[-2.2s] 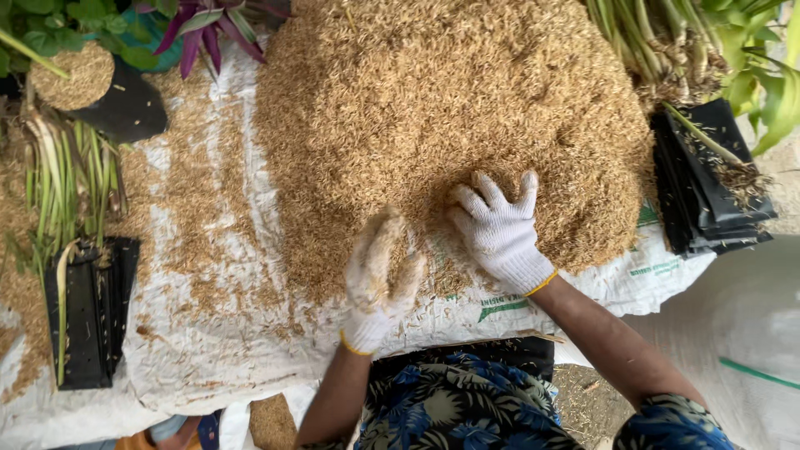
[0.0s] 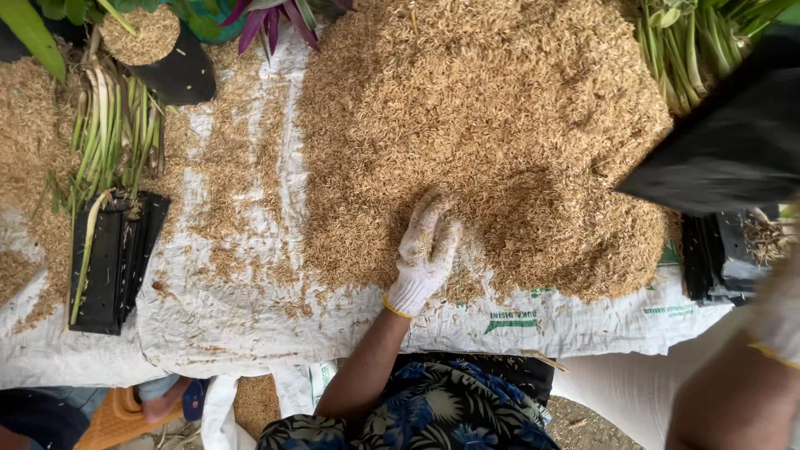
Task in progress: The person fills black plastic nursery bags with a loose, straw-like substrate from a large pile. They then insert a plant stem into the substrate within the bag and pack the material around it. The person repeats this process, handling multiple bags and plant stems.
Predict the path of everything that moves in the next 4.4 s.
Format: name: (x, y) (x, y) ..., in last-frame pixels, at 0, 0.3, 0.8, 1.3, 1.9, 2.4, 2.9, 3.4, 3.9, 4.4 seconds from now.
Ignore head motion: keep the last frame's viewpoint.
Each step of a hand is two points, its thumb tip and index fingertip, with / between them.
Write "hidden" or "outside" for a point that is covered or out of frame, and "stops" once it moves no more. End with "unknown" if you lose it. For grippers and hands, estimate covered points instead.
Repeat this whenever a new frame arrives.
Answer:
black plastic nursery bag: hidden (494, 204) (440, 259) (433, 254) (444, 201) (453, 170) (474, 154) (485, 172) (486, 184) (481, 204)
left hand: (449, 225)/(442, 199) (449, 232)/(447, 196) (409, 222)/(408, 178) (415, 212)/(430, 194) (437, 227)/(450, 190) (452, 217)/(455, 199) (477, 244)/(471, 219) (484, 249)/(476, 230) (481, 249)/(483, 221) (436, 233)/(477, 199)

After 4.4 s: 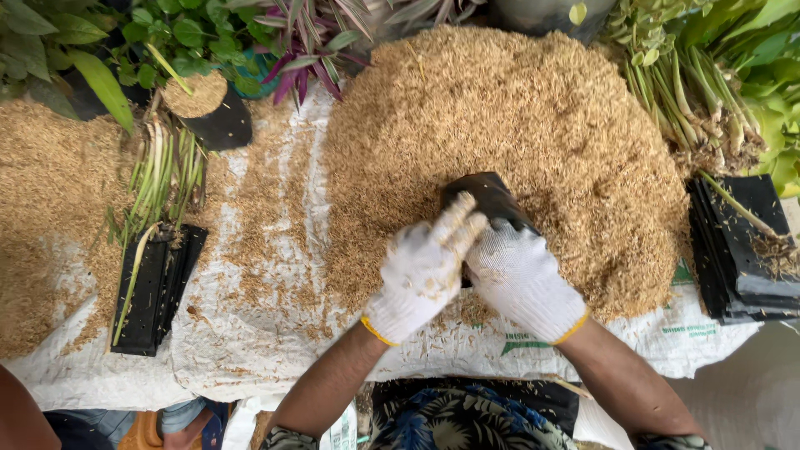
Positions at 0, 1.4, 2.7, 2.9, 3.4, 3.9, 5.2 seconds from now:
black plastic nursery bag: (485, 212) (471, 226) (475, 230) (480, 228) (473, 245) (471, 242) (486, 234)
left hand: (449, 247)/(484, 214) (462, 242)/(454, 193) (483, 252)/(468, 197) (489, 249)/(473, 194) (488, 251)/(483, 203) (486, 252)/(485, 202) (451, 241)/(461, 228)
right hand: (481, 249)/(490, 232) (529, 275)/(536, 222) (608, 192)/(611, 178) (581, 143)/(580, 133) (473, 195)/(515, 156) (484, 221)/(498, 196) (580, 255)/(627, 201)

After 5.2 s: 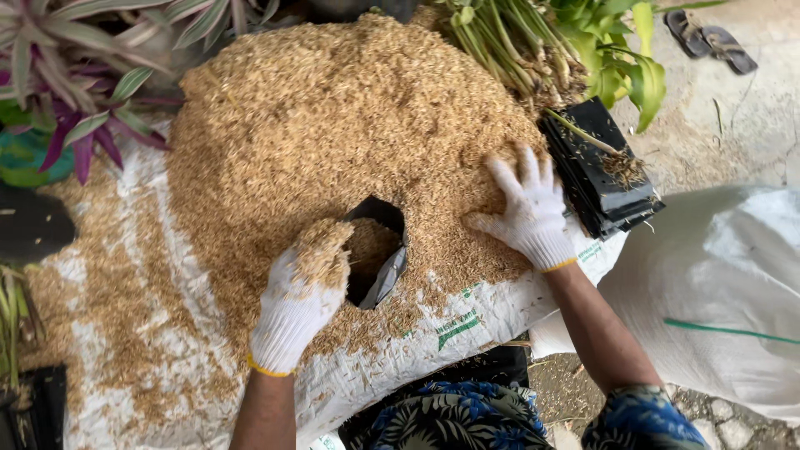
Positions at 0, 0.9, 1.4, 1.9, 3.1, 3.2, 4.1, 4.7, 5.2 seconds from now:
black plastic nursery bag: (371, 252) (365, 252) (363, 260) (351, 277) (362, 253) (366, 252) (367, 260) (367, 254) (355, 273)
left hand: (338, 274)/(344, 256) (367, 273)/(334, 218) (373, 273)/(342, 217) (363, 279)/(333, 218) (365, 268)/(331, 207) (365, 264)/(336, 203) (359, 278)/(344, 230) (335, 255)/(329, 223) (337, 254)/(338, 229)
right hand: (471, 230)/(491, 164) (473, 221)/(484, 179) (341, 213)/(361, 163) (326, 281)/(322, 219) (435, 295)/(443, 228) (426, 277)/(427, 213) (414, 240)/(407, 193) (429, 199)/(438, 158) (352, 263)/(352, 197)

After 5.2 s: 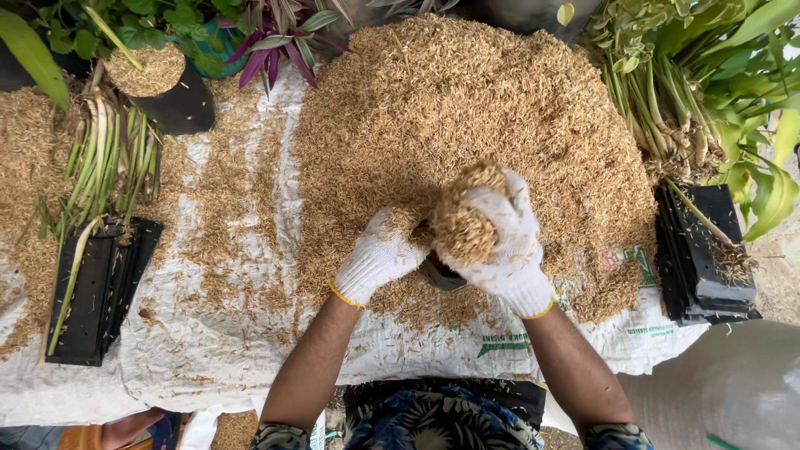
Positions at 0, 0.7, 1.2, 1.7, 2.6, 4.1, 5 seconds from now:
black plastic nursery bag: (448, 252) (446, 251) (447, 253) (445, 253) (461, 252) (464, 251) (465, 264)
left hand: (442, 228)/(445, 209) (429, 242)/(431, 214) (432, 243)/(432, 225) (403, 206)/(416, 215) (446, 249)/(437, 216) (445, 220)/(438, 204) (454, 222)/(449, 204)
right hand: (476, 235)/(491, 182) (428, 274)/(457, 198) (454, 252)/(455, 201) (448, 247)/(444, 207) (475, 257)/(488, 226) (487, 232)/(466, 208) (478, 231)/(464, 215)

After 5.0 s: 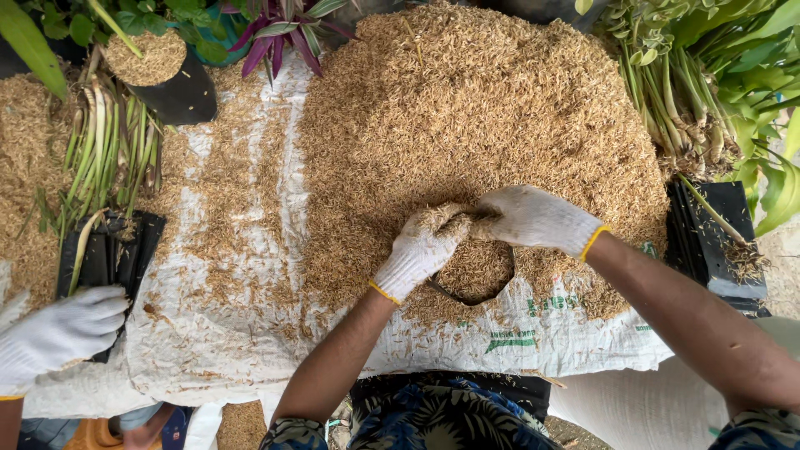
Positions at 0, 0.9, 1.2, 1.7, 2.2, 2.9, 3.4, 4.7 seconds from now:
left hand: (464, 217)/(459, 199) (479, 224)/(475, 206) (475, 222)/(465, 213) (447, 234)/(449, 218) (484, 240)/(483, 215) (474, 226)/(481, 205) (473, 224)/(470, 214) (464, 223)/(466, 201)
right hand: (488, 226)/(473, 210) (476, 233)/(479, 227) (480, 228)/(482, 225) (480, 231)/(467, 222) (478, 229)/(486, 231) (484, 239)/(487, 225) (471, 219)/(479, 219) (483, 230)/(489, 221)

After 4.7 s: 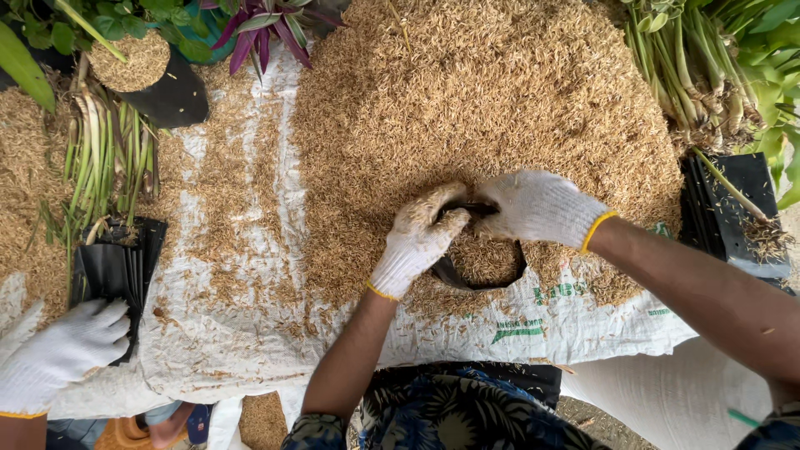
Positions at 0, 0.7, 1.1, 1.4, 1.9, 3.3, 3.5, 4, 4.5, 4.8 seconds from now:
left hand: (461, 213)/(462, 191) (467, 212)/(462, 192) (478, 207)/(476, 192) (465, 204)/(454, 199) (473, 208)/(478, 192) (445, 195)/(442, 191) (460, 208)/(460, 188) (459, 199)/(457, 188) (479, 202)/(486, 193) (462, 189)/(457, 189)
right hand: (479, 221)/(486, 210) (477, 214)/(476, 211) (490, 219)/(494, 221) (462, 208)/(475, 210) (484, 222)/(489, 215) (472, 211)/(480, 207) (479, 228)/(481, 204) (478, 211)/(481, 207) (490, 223)/(495, 213) (472, 209)/(477, 205)

